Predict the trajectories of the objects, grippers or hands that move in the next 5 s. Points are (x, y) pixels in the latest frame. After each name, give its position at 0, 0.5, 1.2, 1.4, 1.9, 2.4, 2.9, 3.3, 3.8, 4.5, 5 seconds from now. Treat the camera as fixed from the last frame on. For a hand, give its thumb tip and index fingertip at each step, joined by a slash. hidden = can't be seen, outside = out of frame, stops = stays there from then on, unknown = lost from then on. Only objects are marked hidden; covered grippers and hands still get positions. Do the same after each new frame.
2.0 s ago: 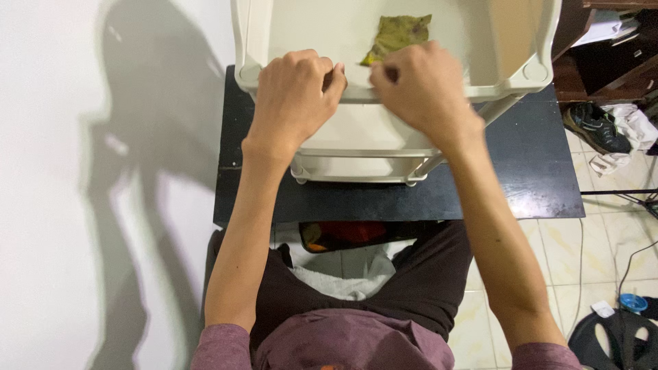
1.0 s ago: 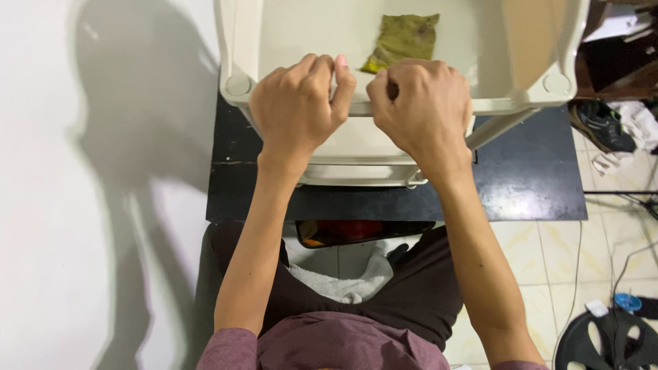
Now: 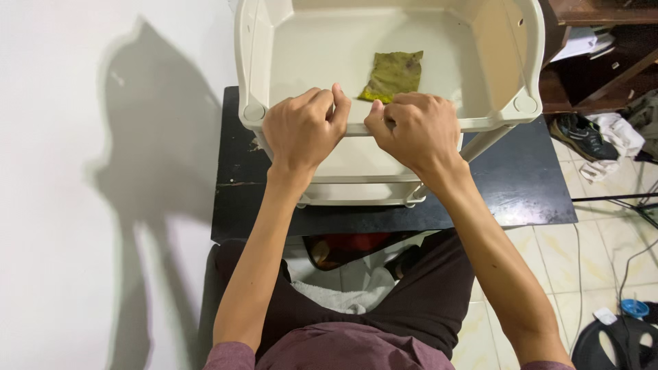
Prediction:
cream plastic tray: (380, 57) (393, 54) (392, 52) (397, 55) (391, 54) (389, 59) (392, 55) (388, 53) (382, 43) (386, 47) (380, 51)
left hand: (337, 85)/(326, 124) (246, 111)/(273, 117) (230, 115)/(280, 132) (238, 122)/(289, 137) (240, 134)/(280, 141) (231, 134)/(273, 153) (235, 121)/(285, 127) (230, 115)/(275, 132) (227, 111)/(273, 127) (221, 102)/(267, 137) (228, 114)/(266, 132)
right hand: (376, 107)/(398, 133) (321, 116)/(345, 126) (302, 95)/(329, 122) (314, 103)/(343, 130) (309, 108)/(332, 129) (308, 110)/(335, 135) (312, 103)/(330, 125) (306, 98)/(326, 121) (299, 96)/(339, 116) (321, 90)/(351, 118) (309, 94)/(341, 122)

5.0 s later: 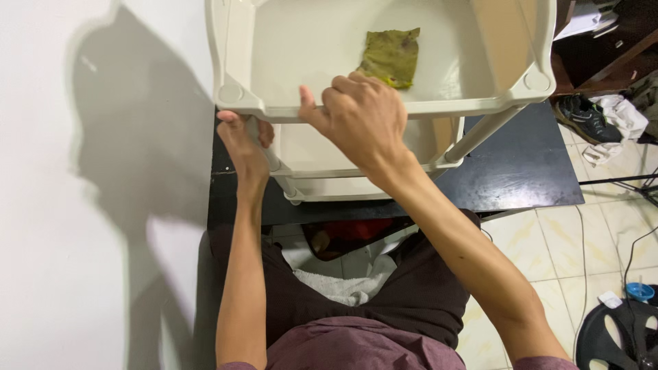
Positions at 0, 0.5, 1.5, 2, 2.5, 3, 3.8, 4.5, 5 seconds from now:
cream plastic tray: (375, 43) (368, 52) (362, 53) (369, 54) (370, 42) (360, 43) (366, 36) (361, 41) (351, 47)
cream plastic tiered trolley with posts: (362, 150) (349, 154) (360, 152) (369, 153) (367, 142) (354, 144) (362, 140) (354, 143) (344, 149)
left hand: (222, 119)/(262, 133) (211, 117)/(250, 135) (324, 148)/(315, 152) (487, 126)/(490, 130) (479, 115)/(499, 132) (470, 122)/(484, 142) (474, 114)/(492, 133) (464, 117)/(482, 131) (479, 121)/(492, 134)
right hand: (304, 92)/(339, 119) (301, 92)/(334, 117) (491, 69)/(487, 95) (531, 57)/(497, 87) (532, 47)/(505, 89) (496, 67)/(485, 98) (494, 62)/(479, 90) (485, 65)/(470, 98) (495, 71)/(478, 96)

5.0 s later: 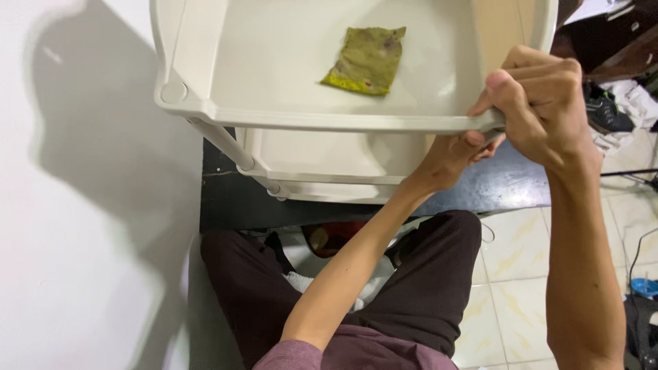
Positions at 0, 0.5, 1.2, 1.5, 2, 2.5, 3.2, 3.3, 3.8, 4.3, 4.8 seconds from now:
cream plastic tray: (347, 46) (357, 67) (352, 66) (361, 57) (352, 58) (361, 44) (365, 47) (362, 49) (372, 39) (374, 33) (329, 53)
cream plastic tiered trolley with posts: (339, 156) (347, 171) (356, 174) (352, 168) (351, 168) (340, 167) (345, 163) (345, 165) (360, 156) (369, 152) (366, 157)
left hand: (486, 131)/(500, 141) (498, 140)/(507, 143) (500, 135)/(503, 154) (516, 122)/(501, 155) (403, 183)/(413, 162) (200, 143)/(230, 121) (202, 132)/(251, 157) (203, 134)/(251, 158) (260, 154)/(291, 151) (268, 152)/(296, 157) (284, 189)/(310, 194)
right hand: (505, 79)/(486, 104) (505, 86)/(491, 115) (514, 77)/(496, 107) (522, 62)/(497, 95) (512, 59)/(490, 94) (275, 145)/(292, 116) (340, 133)/(364, 116) (372, 133)/(397, 112) (445, 88)/(464, 70) (454, 84)/(488, 53) (464, 72)/(488, 41)

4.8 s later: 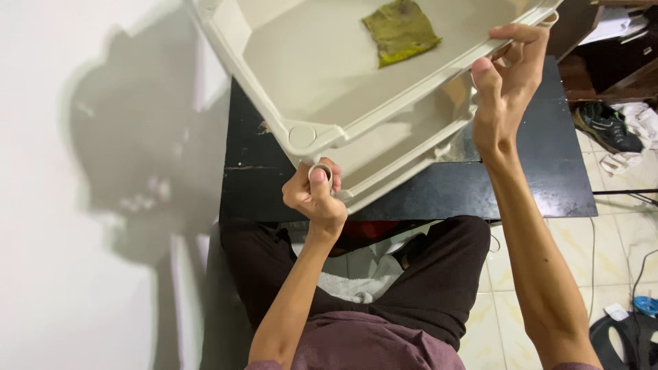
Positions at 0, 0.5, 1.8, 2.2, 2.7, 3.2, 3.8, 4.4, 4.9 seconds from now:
cream plastic tray: (360, 46) (337, 46) (403, 37) (400, 33) (408, 38) (393, 31) (372, 27) (359, 53) (371, 37)
cream plastic tiered trolley with posts: (391, 139) (324, 145) (379, 141) (380, 144) (367, 132) (376, 124) (342, 117) (352, 151) (349, 133)
left hand: (316, 164)/(336, 173) (364, 165)/(380, 162) (296, 131)/(308, 114) (317, 130)/(317, 121) (441, 158)/(437, 141) (335, 108)/(342, 110) (466, 123)/(469, 85) (529, 111)/(517, 71) (510, 105)/(491, 81)
right hand: (483, 63)/(504, 38) (458, 37)/(476, 15) (544, 64)/(524, 20) (450, 119)/(451, 120) (497, 98)/(477, 89) (504, 126)/(497, 115) (478, 127)/(445, 118) (523, 113)/(478, 121) (517, 114)/(478, 139)

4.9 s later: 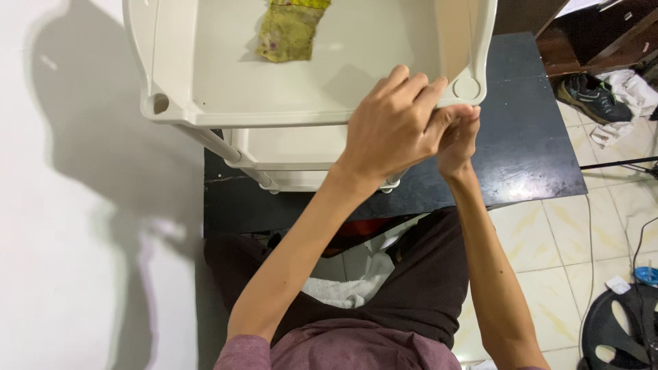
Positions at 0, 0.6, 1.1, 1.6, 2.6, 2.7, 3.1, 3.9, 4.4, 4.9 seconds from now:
cream plastic tray: (314, 46) (316, 56) (318, 56) (321, 52) (360, 34) (357, 39) (358, 44) (342, 41) (350, 39) (360, 38)
cream plastic tiered trolley with posts: (306, 149) (317, 159) (319, 160) (324, 157) (357, 133) (354, 137) (359, 143) (353, 149) (345, 146) (351, 147)
left hand: (461, 111)/(441, 84) (480, 117)/(447, 96) (455, 116)/(445, 88) (461, 117)/(450, 83) (207, 141)/(257, 145) (209, 144)/(259, 149) (217, 152)/(265, 154) (211, 152)/(265, 149) (207, 149)/(253, 145) (218, 143)/(257, 162)
right hand: (480, 111)/(445, 137) (490, 107)/(441, 107) (494, 112)/(445, 129) (508, 93)/(450, 105) (547, 79)/(507, 71) (550, 79)/(540, 57) (266, 145)/(258, 118) (271, 149)/(264, 137) (328, 127)/(332, 111) (334, 124)/(335, 115)

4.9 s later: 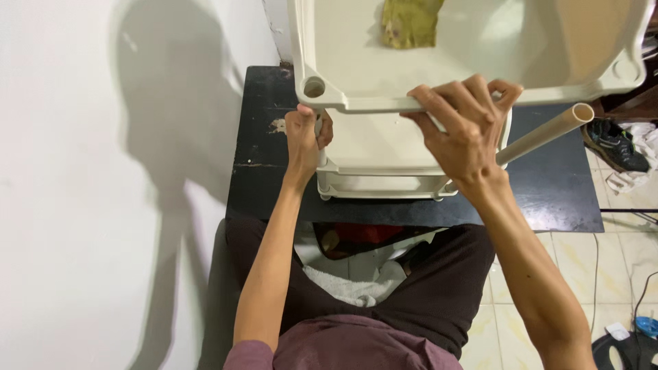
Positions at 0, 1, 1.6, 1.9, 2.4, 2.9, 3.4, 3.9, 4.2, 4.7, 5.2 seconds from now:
cream plastic tray: (458, 33) (531, 38) outside outside (584, 131) (528, 133) (512, 137) (518, 134) (544, 118) stops
cream plastic tiered trolley with posts: (403, 142) (365, 110) (365, 110) (365, 110) (365, 110) (365, 110) (365, 110) (367, 97) (370, 97) stops
left hand: (301, 109)/(321, 138) (340, 89)/(313, 68) (595, 68)/(563, 20) (591, 137)/(561, 120) (488, 126)/(483, 131) (475, 170)/(473, 158) (489, 165)/(487, 168) (470, 158)/(473, 137) (467, 161)/(473, 139) (471, 156)/(473, 136) (468, 154)/(467, 137)
right hand: (408, 111)/(413, 102) (456, 119)/(457, 112) (602, 141)/(629, 130) (587, 157)/(604, 154) (525, 199)/(532, 199) (462, 189)/(466, 182) (449, 181)/(450, 175) (449, 192)/(453, 178) (513, 132)/(496, 130) (507, 88)/(501, 115) (488, 94)/(491, 114)

